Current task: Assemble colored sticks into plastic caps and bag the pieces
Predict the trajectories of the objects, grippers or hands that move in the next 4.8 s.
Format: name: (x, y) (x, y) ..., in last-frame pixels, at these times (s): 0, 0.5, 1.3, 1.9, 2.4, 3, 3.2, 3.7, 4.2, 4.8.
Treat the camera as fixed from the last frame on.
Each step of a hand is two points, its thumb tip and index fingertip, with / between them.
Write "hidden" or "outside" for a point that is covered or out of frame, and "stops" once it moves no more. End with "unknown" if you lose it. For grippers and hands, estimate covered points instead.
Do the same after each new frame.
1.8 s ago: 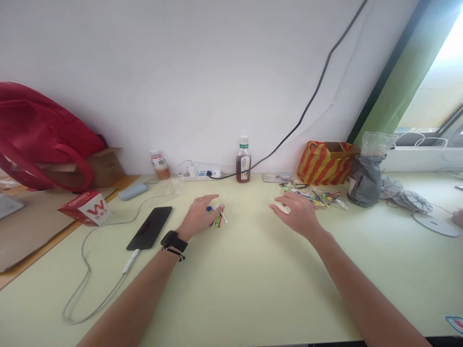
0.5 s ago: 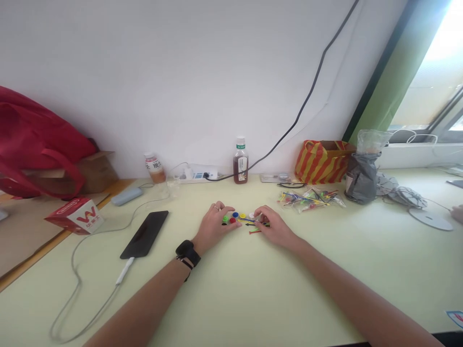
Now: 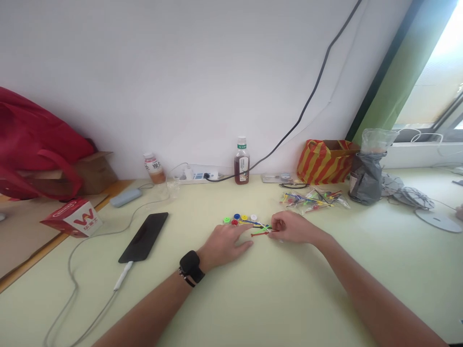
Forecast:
white plastic cap: (254, 218) (254, 218) (254, 218) (254, 218) (254, 218) (254, 218) (249, 223) (247, 231) (245, 226) (245, 225)
yellow plastic stick: hidden hidden hidden hidden (263, 233) (265, 218) (271, 217) stops
red plastic stick: (260, 233) (259, 232) (272, 236) (268, 235) (265, 235) (265, 220) (283, 215) stops
blue plastic stick: (253, 223) (253, 223) (253, 223) (259, 221) (264, 218) (270, 214) stops
left hand: (251, 242)/(253, 228) (250, 236)/(250, 220) (255, 243)/(258, 229) (254, 242)/(262, 237) (253, 240)/(261, 239) (249, 237)/(250, 222) (250, 237)/(251, 220) (251, 235)/(249, 231) (249, 232)/(247, 224) (246, 235)/(250, 222)
right hand: (271, 234)/(276, 232) (272, 231)/(273, 234) (284, 220)/(281, 221) (265, 234)/(257, 222) (269, 235)/(264, 234) (271, 222)/(262, 211) (260, 232)/(251, 225) (257, 224)/(256, 229) (258, 222)/(249, 221) (258, 221)/(256, 224)

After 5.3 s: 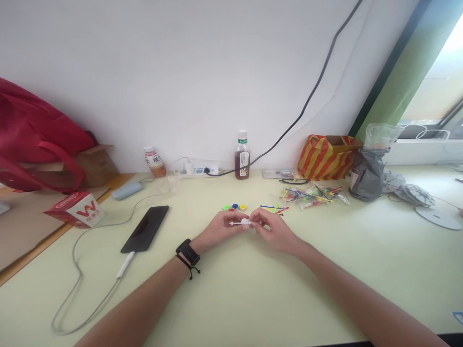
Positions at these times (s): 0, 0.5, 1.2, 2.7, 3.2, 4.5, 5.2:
white plastic cap: (245, 223) (245, 224) (247, 226) (248, 222) (267, 198) hidden (314, 225)
yellow plastic cap: (243, 206) (243, 206) (243, 206) (243, 206) (243, 206) (246, 224) (245, 227)
white plastic stick: (241, 224) (248, 224) (245, 231) (249, 221) (267, 198) (314, 222) (314, 222)
yellow plastic stick: (273, 210) (273, 210) (273, 210) (273, 210) (273, 210) (273, 210) (258, 214)
left hand: (250, 227)/(254, 221) (249, 230)/(250, 226) (247, 227)/(247, 227) (246, 225)/(245, 219) (246, 219)/(246, 218) (247, 228)/(251, 226) (250, 232)/(251, 227)
right hand: (252, 223)/(252, 225) (252, 226)/(250, 226) (253, 219)/(251, 218) (248, 224)/(252, 228) (271, 202)/(272, 205) (286, 221)/(279, 219) (268, 213)/(267, 218)

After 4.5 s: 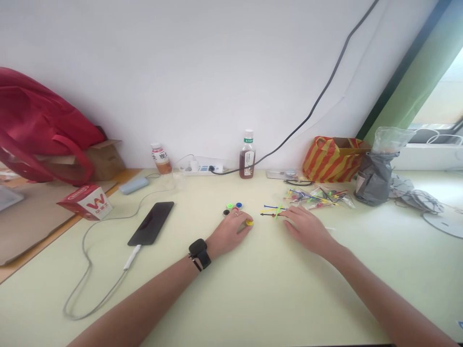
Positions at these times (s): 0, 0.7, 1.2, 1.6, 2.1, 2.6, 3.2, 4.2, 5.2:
yellow plastic stick: (271, 211) (264, 214) (258, 217) (253, 222) (248, 226) (246, 227) (245, 225) (255, 223) (253, 229)
right hand: (288, 222)/(282, 219) (271, 213)/(270, 218) (264, 220)/(262, 223) (258, 223)/(255, 224) (259, 229)/(259, 234) (260, 229)/(259, 235) (259, 229)/(257, 233) (261, 220)/(261, 221) (258, 226)/(260, 232)

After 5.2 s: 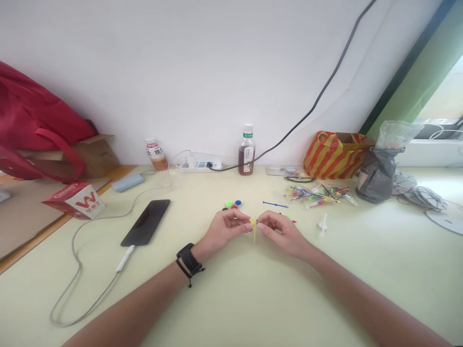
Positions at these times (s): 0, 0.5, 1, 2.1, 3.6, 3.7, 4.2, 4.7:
yellow plastic cap: (253, 223) (254, 224) (252, 221) (287, 193) hidden hidden (317, 218) (317, 218)
red plastic cap: (234, 206) (234, 206) (234, 206) (234, 206) (234, 206) (234, 206) (239, 215) (255, 239)
yellow plastic stick: (255, 230) (256, 226) (253, 229) (288, 192) hidden hidden (317, 219) (317, 219)
red plastic stick: (293, 221) (293, 221) (293, 221) (293, 221) (282, 222) (279, 223) (268, 215) (270, 216)
left hand: (252, 228)/(249, 222) (254, 229)/(250, 223) (252, 225)/(248, 220) (243, 209)/(246, 216) (235, 217)/(235, 206) (236, 219)/(237, 207) (240, 218)/(242, 217) (260, 248)/(259, 245)
right hand: (259, 225)/(261, 231) (258, 229)/(258, 230) (262, 225)/(278, 243) (288, 200)/(287, 200) (302, 221)/(292, 219) (290, 221)/(281, 219) (274, 217)/(272, 218) (275, 217)/(272, 220)

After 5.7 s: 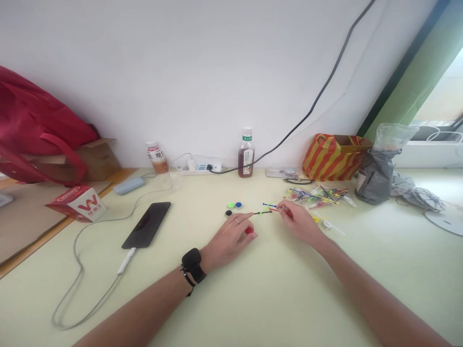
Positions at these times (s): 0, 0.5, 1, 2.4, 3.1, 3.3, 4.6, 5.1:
red plastic stick: (276, 210) (260, 217) (256, 228) (255, 232) (246, 229) (260, 232) stops
left hand: (254, 233)/(253, 237) (256, 231)/(252, 225) (256, 230)/(262, 232) (257, 233)/(264, 234) (256, 235)/(250, 230) (259, 242)/(257, 238) (256, 230)/(254, 227) (257, 232)/(255, 229)
right hand: (280, 211)/(279, 214) (268, 217)/(266, 218) (263, 229)/(256, 231) (263, 233)/(256, 236) (260, 229)/(255, 221) (264, 224)/(260, 219) (264, 225)/(270, 235) (260, 232)/(257, 234)

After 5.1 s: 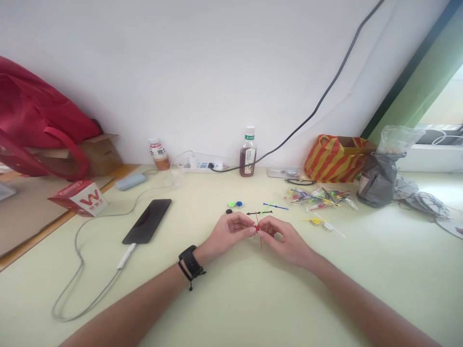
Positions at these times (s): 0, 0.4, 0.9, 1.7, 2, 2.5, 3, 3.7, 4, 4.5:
red plastic cap: (258, 229) (278, 206) (281, 208) (278, 228) (299, 218) (302, 216) stops
black plastic cap: (229, 211) (229, 211) (229, 211) (229, 211) (228, 212) (234, 219) (241, 215) (255, 226) stops
red plastic stick: (259, 231) (278, 203) (280, 202) (274, 224) (294, 214) (300, 213) stops
black plastic stick: (259, 212) (259, 212) (259, 212) (259, 212) (259, 212) (254, 214) (256, 235) (258, 226) (253, 230) (257, 227)
left hand: (257, 231)/(256, 228) (250, 224)/(251, 221) (233, 219)/(242, 215) (231, 219)/(234, 205) (233, 219)/(232, 207) (237, 221)/(237, 218) (249, 223)/(249, 212) (262, 238)/(266, 224) (260, 236)/(267, 225) (259, 234)/(265, 224)
right hand: (260, 232)/(257, 233) (280, 210)/(277, 208) (284, 213)/(283, 213) (282, 229)/(286, 232) (301, 219)/(302, 223) (266, 227)/(259, 215) (265, 232)/(262, 238) (263, 231)/(257, 231) (265, 230)/(262, 227) (266, 227)/(262, 226)

